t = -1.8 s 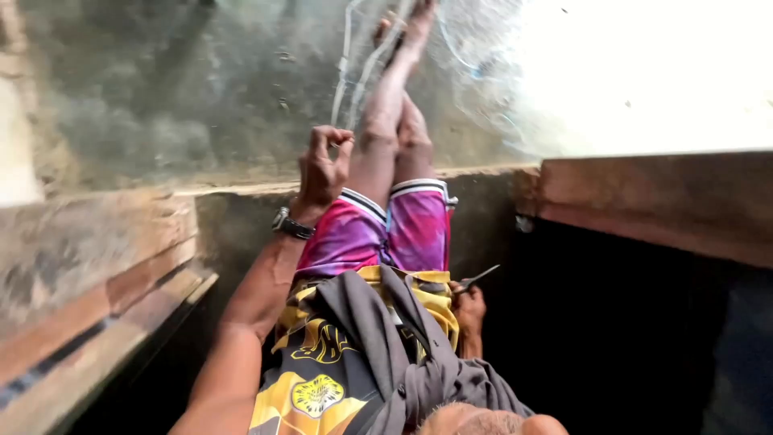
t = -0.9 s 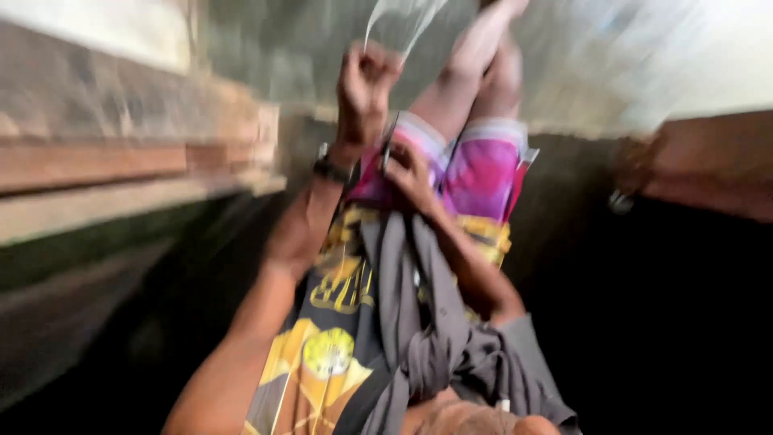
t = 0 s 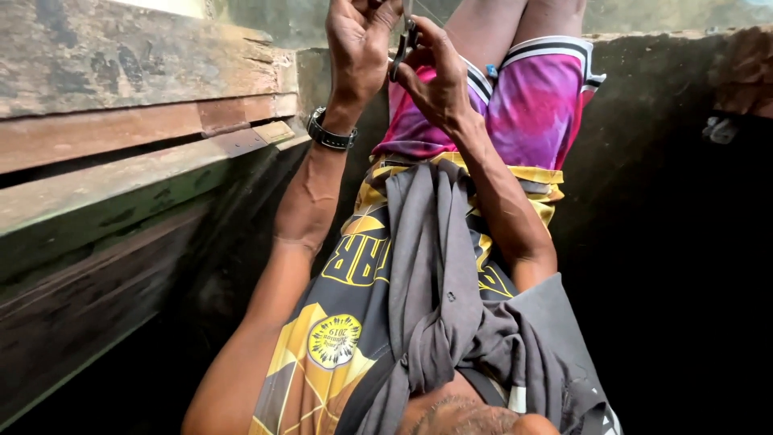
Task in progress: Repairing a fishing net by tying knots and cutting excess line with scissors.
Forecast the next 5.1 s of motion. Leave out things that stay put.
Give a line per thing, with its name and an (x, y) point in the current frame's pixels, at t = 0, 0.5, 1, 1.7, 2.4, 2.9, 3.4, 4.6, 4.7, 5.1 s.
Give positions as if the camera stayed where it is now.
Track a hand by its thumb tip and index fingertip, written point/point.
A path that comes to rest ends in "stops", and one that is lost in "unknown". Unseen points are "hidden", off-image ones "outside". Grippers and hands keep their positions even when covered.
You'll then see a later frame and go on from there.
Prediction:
black-handled scissors: (403, 42) (403, 41) (462, 11) outside outside outside outside outside outside outside
clear fishing net with white edge cord: (389, 5) (387, 11) outside outside outside outside outside outside outside outside
left hand: outside (402, 7)/outside outside outside outside outside outside outside outside outside
right hand: (399, 61)/(415, 18) (397, 57)/(412, 19) (447, 25)/outside outside outside outside (772, 1)/outside (707, 11)/outside (718, 2)/outside (691, 4)/outside

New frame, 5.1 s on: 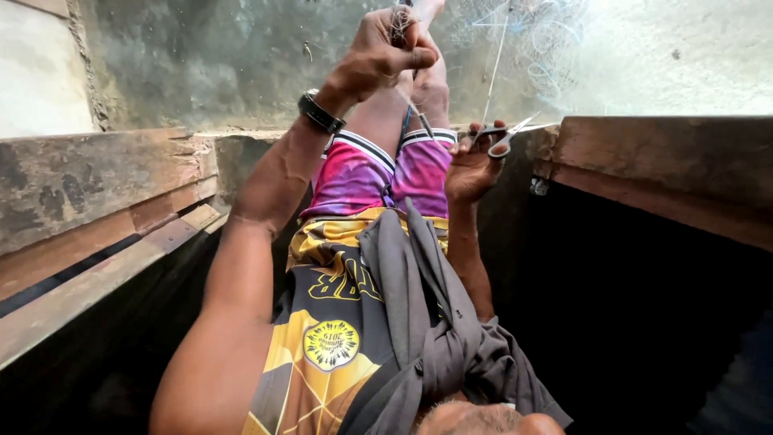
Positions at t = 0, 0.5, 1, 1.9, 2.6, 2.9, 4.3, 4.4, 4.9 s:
black-handled scissors: (507, 134) (496, 113) (480, 98) (423, 57) (420, 42) (422, 45) (539, 104) (532, 139) (529, 144)
clear fishing net with white edge cord: (413, 106) (406, 88) (398, 83) (342, 15) (342, 6) (346, 8) (413, 89) (419, 104) (414, 124)
left hand: (438, 59)/(417, 51) (405, 19)/(386, 30) (414, 19)/(398, 22) (385, 15)/(367, 27) (387, 7)/(365, 26) (389, 9)/(366, 20) (377, 25)/(384, 21) (388, 38)/(396, 34) (384, 65)/(397, 77)
right hand: (502, 145)/(498, 124) (495, 121)/(485, 104) (486, 106)/(474, 90) (435, 102)/(435, 56) (432, 80)/(428, 35) (432, 81)/(428, 37) (535, 118)/(528, 90) (529, 145)/(520, 124) (527, 154)/(518, 132)

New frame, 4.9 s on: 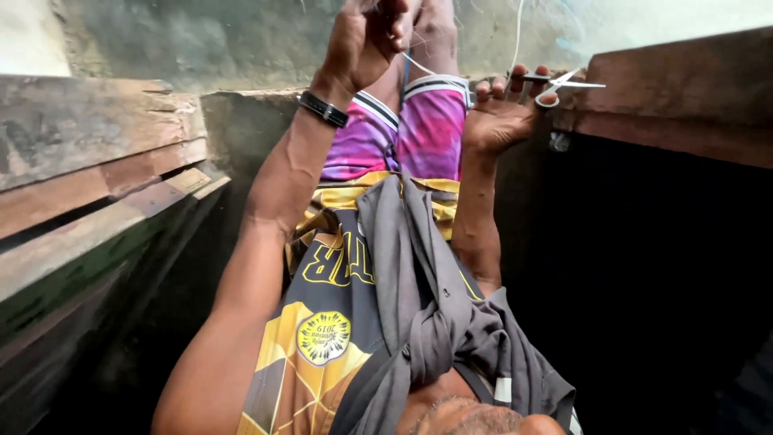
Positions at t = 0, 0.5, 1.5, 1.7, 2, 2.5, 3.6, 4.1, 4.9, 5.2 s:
black-handled scissors: (556, 85) (545, 81) (527, 62) (513, 58) (493, 35) outside outside outside (361, 10) (353, 9)
clear fishing net with white edge cord: (420, 66) (412, 72) (415, 60) (409, 59) (427, 29) outside outside outside outside outside
left hand: outside/(399, 5) outside outside outside outside outside outside outside outside outside
right hand: (553, 97)/(542, 72) (533, 94)/(532, 64) (511, 81)/(514, 46) (496, 77)/(503, 41) (493, 46)/(512, 21) outside outside outside (368, 41)/outside (355, 39)/outside

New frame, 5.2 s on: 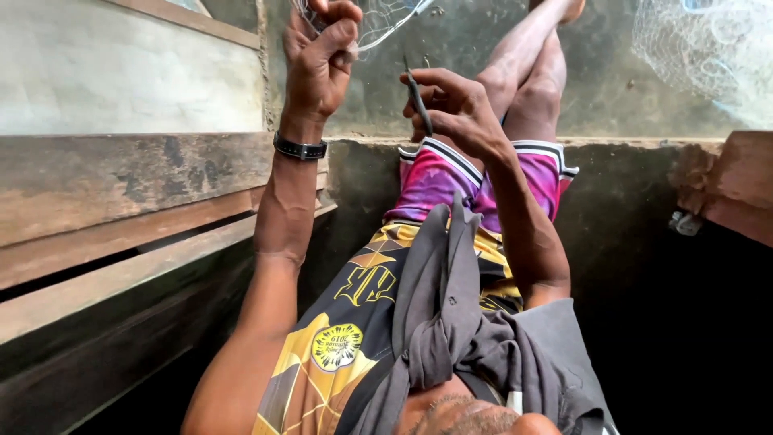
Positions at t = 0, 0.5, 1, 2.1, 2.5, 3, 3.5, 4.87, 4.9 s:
black-handled scissors: (415, 94) (477, 16) (595, 136) (569, 144) (504, 113) (499, 115) (505, 106) (463, 100) (464, 100)
clear fishing net with white edge cord: (377, 27) (398, 49) (473, 102) (476, 109) (462, 99) (469, 93) (478, 87) (444, 53) (444, 53)
left hand: (353, 24)/(328, 16) (360, 47)/(346, 36) (452, 40)/(438, 37) (494, 76)/(469, 59) (476, 65)/(449, 61) (487, 59)/(458, 55) (494, 53)/(466, 49) (446, 49)/(423, 51) (447, 50)/(423, 50)
right hand: (412, 117)/(402, 78) (477, 47)/(472, 6) (574, 154)/(594, 108) (541, 160)/(567, 123) (491, 151)/(504, 107) (486, 145)/(502, 115) (492, 140)/(508, 108) (463, 133)/(465, 104) (463, 133)/(465, 104)

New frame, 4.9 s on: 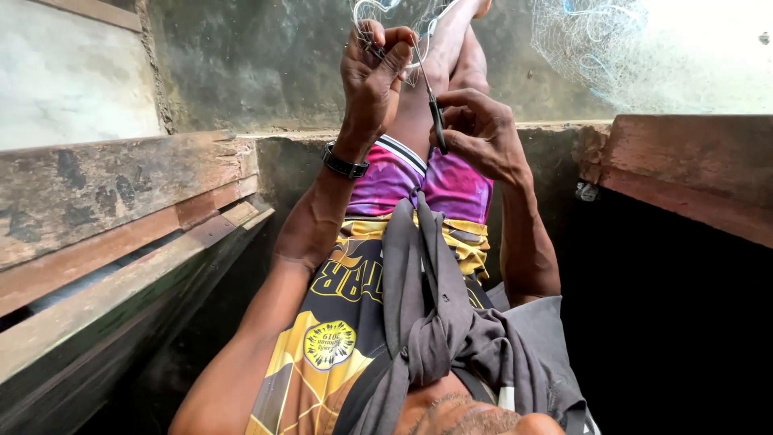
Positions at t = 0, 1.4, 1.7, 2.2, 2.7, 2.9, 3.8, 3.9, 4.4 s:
black-handled scissors: (431, 99) (433, 84) (513, 58) (606, 121) (587, 131) (586, 132) (578, 127) (557, 120) (548, 92)
clear fishing net with white edge cord: (405, 51) (411, 55) (416, 39) (440, 70) (442, 92) (440, 86) (445, 63) (429, 67) (415, 60)
left hand: (407, 48)/(383, 48) (408, 50)/(385, 43) (384, 24)/(392, 21) outside (352, 6)/(366, 12) outside outside outside outside
right hand: (435, 133)/(431, 103) (439, 120)/(433, 92) (499, 89)/(486, 50) (599, 139)/(589, 107) (585, 148)/(571, 121) (581, 149)/(568, 120) (566, 146)/(559, 116) (547, 135)/(543, 106) (548, 106)/(533, 84)

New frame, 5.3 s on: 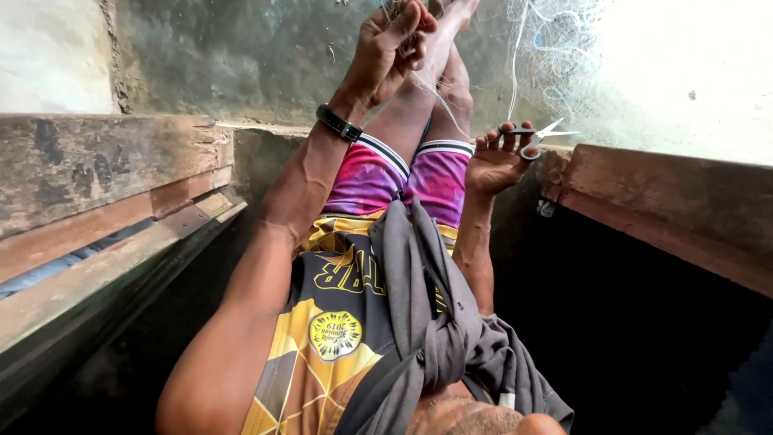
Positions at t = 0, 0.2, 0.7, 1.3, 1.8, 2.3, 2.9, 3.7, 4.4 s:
black-handled scissors: (537, 135) (540, 136) (539, 145) (529, 140) (542, 141) (496, 126) (463, 86) (470, 78) (465, 79)
clear fishing net with white edge cord: (425, 85) (427, 88) (429, 96) (427, 93) (430, 92) (410, 28) (414, 43) stops
left hand: (414, 10)/(425, 22) (412, 11)/(429, 29) (430, 45)/(412, 36) (433, 29)/(412, 29) (443, 36)/(418, 42) (452, 51)/(425, 51) (459, 61)/(433, 64) (464, 63)/(439, 69) (457, 58)/(434, 65)
right hand: (534, 147)/(524, 126) (537, 148)/(527, 127) (531, 154)/(524, 135) (525, 152)/(516, 130) (539, 154)/(529, 130) (483, 129)/(508, 111) (443, 110)/(478, 85) (452, 101)/(480, 79) (449, 100)/(473, 83)

